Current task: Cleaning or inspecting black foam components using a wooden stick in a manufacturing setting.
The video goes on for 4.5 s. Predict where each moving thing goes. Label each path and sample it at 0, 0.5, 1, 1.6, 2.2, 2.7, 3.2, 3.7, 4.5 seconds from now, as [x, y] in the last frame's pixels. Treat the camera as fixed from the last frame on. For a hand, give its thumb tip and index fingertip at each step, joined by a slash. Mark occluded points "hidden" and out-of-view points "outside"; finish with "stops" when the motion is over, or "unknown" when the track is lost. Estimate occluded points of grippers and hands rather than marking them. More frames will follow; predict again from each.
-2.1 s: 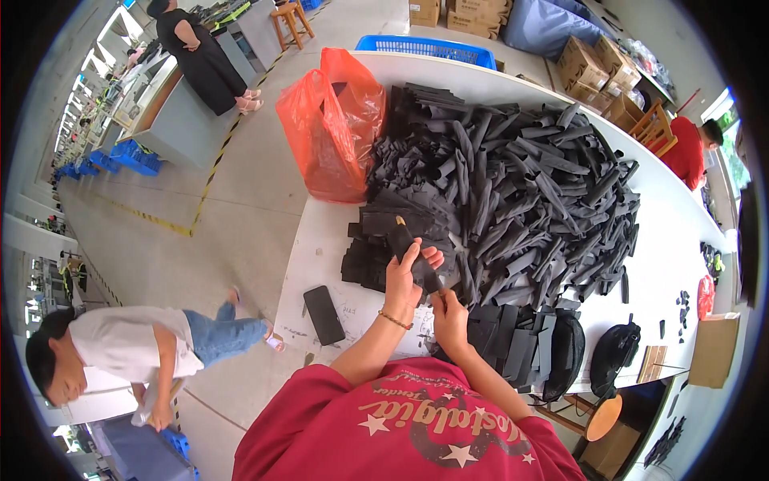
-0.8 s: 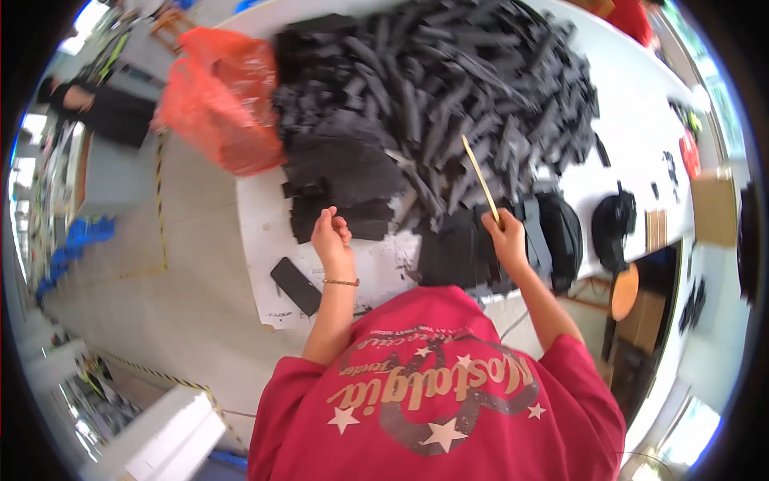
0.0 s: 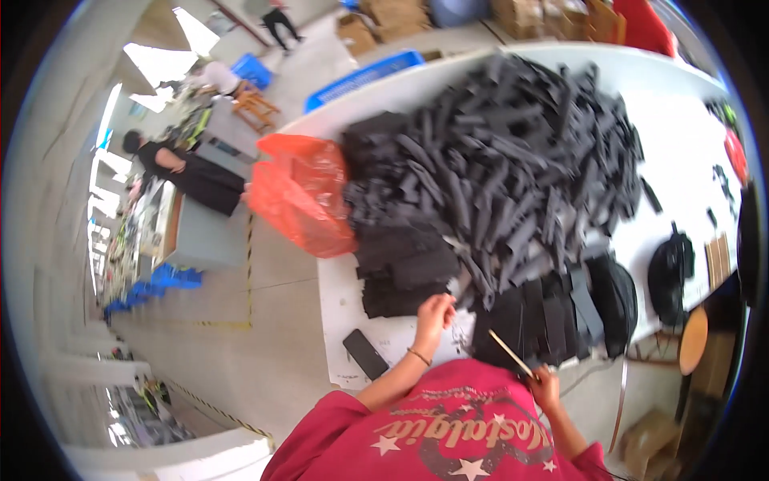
wooden stick: [513, 355] [490, 260] [537, 154] [472, 228] [523, 183] [493, 281] [489, 278] [478, 274] [461, 284]
black fabric sleeve: [446, 301] [475, 306] [511, 263] [453, 287] hidden hidden hidden hidden hidden
left hand: [449, 296]/[455, 301] [485, 310]/[485, 315] [468, 333]/[472, 344] [427, 263]/[435, 265] [441, 307]/[439, 306] [437, 267]/[434, 263] [434, 265]/[431, 261] [429, 263]/[429, 260] [430, 270]/[430, 266]
right hand: [529, 378]/[534, 373] [488, 311]/[489, 305] [520, 210]/[515, 219] [460, 280]/[465, 281] [533, 220]/[536, 217] [523, 298]/[523, 287] [521, 294]/[520, 284] [514, 287]/[512, 279] [503, 293]/[500, 284]

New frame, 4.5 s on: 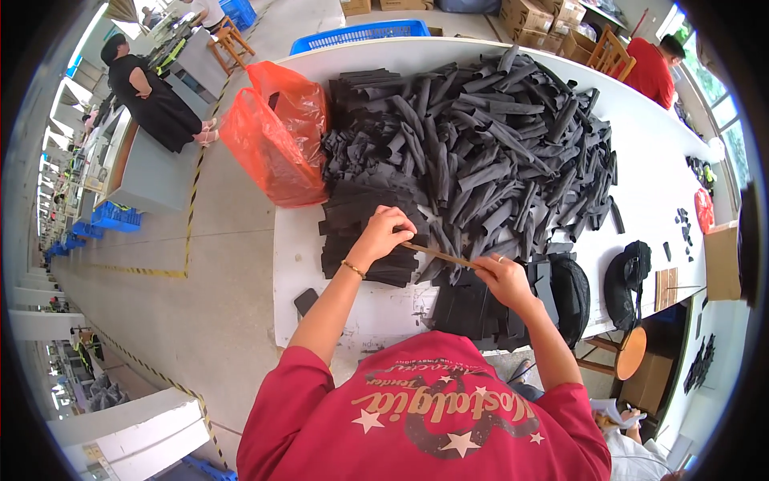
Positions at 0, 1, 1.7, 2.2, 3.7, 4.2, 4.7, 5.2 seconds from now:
wooden stick: [441, 255] [401, 251] [404, 242] [434, 306] [476, 168] [534, 170] [468, 245] [444, 252]
black fabric sleeve: [406, 231] [391, 249] [398, 237] [401, 267] [460, 247] [475, 238] hidden hidden
black fabric sleeve: hidden hidden hidden hidden hidden hidden [411, 231] [430, 247]
left hand: [410, 236]/[411, 232] [391, 238]/[397, 235] [398, 226]/[404, 228] [377, 230]/[387, 235] [456, 228]/[454, 224] [464, 269]/[463, 279] [404, 232]/[403, 229] [426, 240]/[425, 237]
right hand: [482, 272]/[480, 263] [423, 281]/[425, 271] [421, 280]/[426, 284] [456, 332]/[461, 334] [472, 218]/[470, 230] [502, 206]/[502, 210] [499, 265]/[498, 260] [464, 262]/[463, 254]

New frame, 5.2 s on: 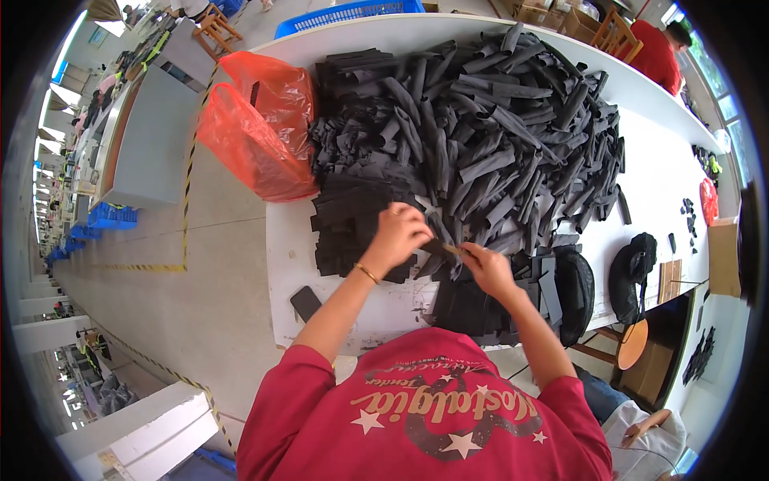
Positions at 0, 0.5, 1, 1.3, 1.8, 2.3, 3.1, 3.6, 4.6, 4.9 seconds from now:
wooden stick: [445, 247] [402, 251] [448, 292] [445, 209] [538, 168] [496, 169] [473, 229] [447, 235] [454, 315] [442, 228]
black fabric sleeve: [430, 243] [396, 244] [397, 252] [417, 253] [476, 243] [454, 240] hidden hidden hidden hidden
black fabric sleeve: hidden hidden hidden hidden hidden hidden [410, 220] [442, 232] [405, 273] [426, 266]
left hand: [425, 236]/[425, 232] [386, 222]/[396, 225] [364, 216]/[378, 226] [385, 217]/[397, 221] [464, 272]/[464, 289] [453, 221]/[454, 219] [404, 213]/[402, 210] [434, 234]/[432, 228] [370, 222]/[384, 224] [390, 226]/[402, 229]
right hand: [467, 258]/[465, 249] [425, 280]/[427, 277] [466, 320]/[472, 320] [435, 256]/[436, 253] [496, 204]/[490, 213] [466, 217]/[461, 222] [506, 249]/[507, 245] [466, 253]/[465, 246] [473, 337]/[482, 337] [440, 271]/[444, 267]

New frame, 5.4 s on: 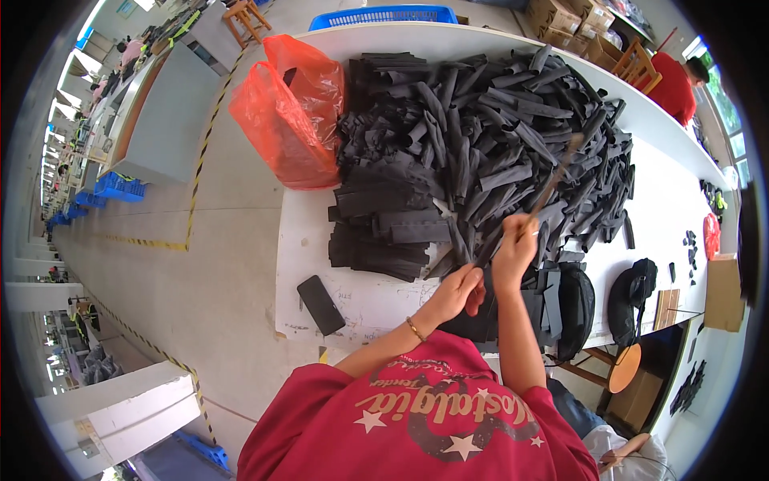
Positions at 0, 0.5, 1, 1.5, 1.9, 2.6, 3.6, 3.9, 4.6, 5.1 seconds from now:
wooden stick: [553, 180] [506, 203] [481, 248] [420, 242] [430, 277] [442, 297] [548, 191] [545, 164] [474, 241] [419, 246]
black fabric sleeve: hidden hidden [434, 229] [420, 244] [414, 256] [417, 251] [487, 250] hidden hidden hidden
black fabric sleeve: hidden hidden hidden hidden hidden hidden hidden hidden [433, 219] [415, 244]
left hand: [477, 271]/[477, 289] [432, 240]/[429, 237] [431, 239]/[429, 233] [412, 232]/[421, 228] [405, 220]/[411, 228] [408, 228]/[423, 244] [476, 275]/[473, 291] [439, 235]/[437, 228] [431, 219]/[432, 216] [419, 232]/[427, 234]
right hand: [510, 219]/[510, 224] [532, 233]/[530, 233] [515, 265]/[514, 256] [436, 277]/[434, 269] [443, 300]/[443, 296] [461, 325]/[463, 323] [510, 225]/[509, 230] [544, 205]/[546, 205] [502, 260]/[502, 252] [444, 275]/[443, 266]

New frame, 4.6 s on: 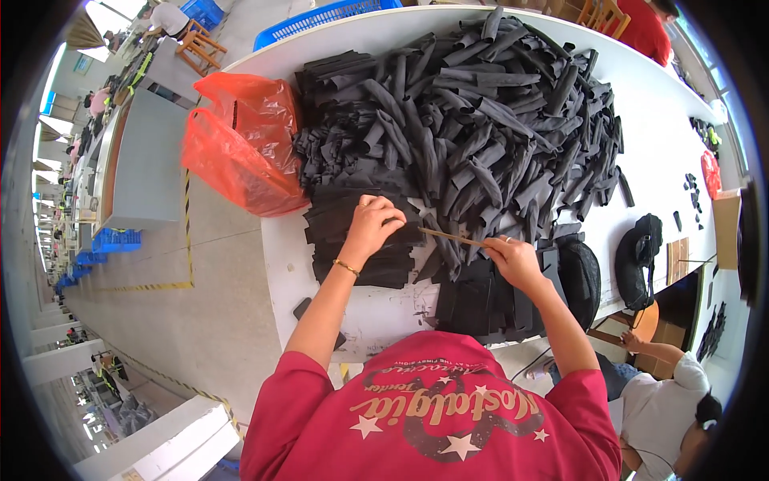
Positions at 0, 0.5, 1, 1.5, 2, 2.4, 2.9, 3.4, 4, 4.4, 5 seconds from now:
wooden stick: [454, 237] [398, 253] [426, 303] [444, 256] [447, 277] [424, 207] [485, 212] [536, 178] [513, 191] [515, 188] [485, 223]
black fabric sleeve: [405, 224] [392, 253] [386, 273] [366, 259] [404, 239] [426, 242] [427, 275] [478, 253] [475, 250] [479, 242] hidden
left hand: [404, 224]/[403, 221] [392, 242]/[401, 242] [357, 231]/[369, 233] [346, 241]/[360, 242] [380, 203]/[403, 211] [402, 207]/[418, 214] [356, 212]/[369, 217] [470, 280]/[469, 298] [463, 280]/[455, 283] [462, 253]/[463, 253] [399, 219]/[396, 214]
right hand: [487, 251]/[485, 242] [428, 278]/[426, 269] [451, 330]/[454, 328] [472, 290]/[479, 293] [477, 309]/[481, 310] [439, 259]/[448, 252] [452, 288]/[451, 287] [499, 228]/[497, 233] [491, 234]/[490, 240] [489, 229]/[491, 238] [515, 250]/[515, 246]

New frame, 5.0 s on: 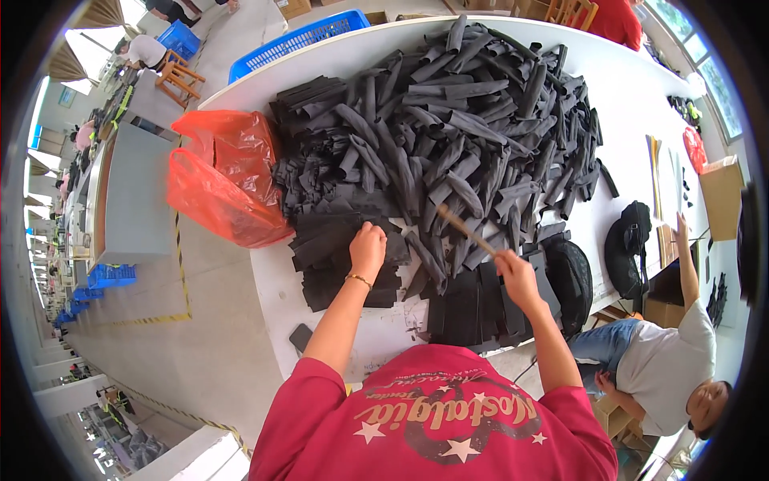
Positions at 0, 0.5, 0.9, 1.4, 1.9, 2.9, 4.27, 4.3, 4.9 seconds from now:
wooden stick: [470, 232] [448, 255] [397, 268] [427, 328] [434, 226] [496, 158] [384, 274] [380, 275] [421, 313]
black fabric sleeve: hidden [399, 247] [394, 272] [380, 293] [414, 277] hidden hidden hidden hidden
black fabric sleeve: hidden hidden hidden hidden hidden hidden [384, 278] [380, 279] [393, 291]
left hand: [385, 236]/[381, 231] [401, 249]/[400, 244] [378, 256]/[389, 249] [343, 247]/[356, 250] [395, 254]/[400, 250] [391, 241]/[389, 239] [359, 267]/[363, 257] [362, 267]/[369, 259] [368, 258]/[379, 269]
right hand: [502, 256]/[502, 252] [479, 268]/[478, 260] [427, 295]/[423, 285] [457, 348]/[460, 347] [429, 274]/[427, 273] [507, 198]/[513, 199] [420, 296]/[417, 284] [417, 296]/[415, 285] [439, 330]/[442, 328]

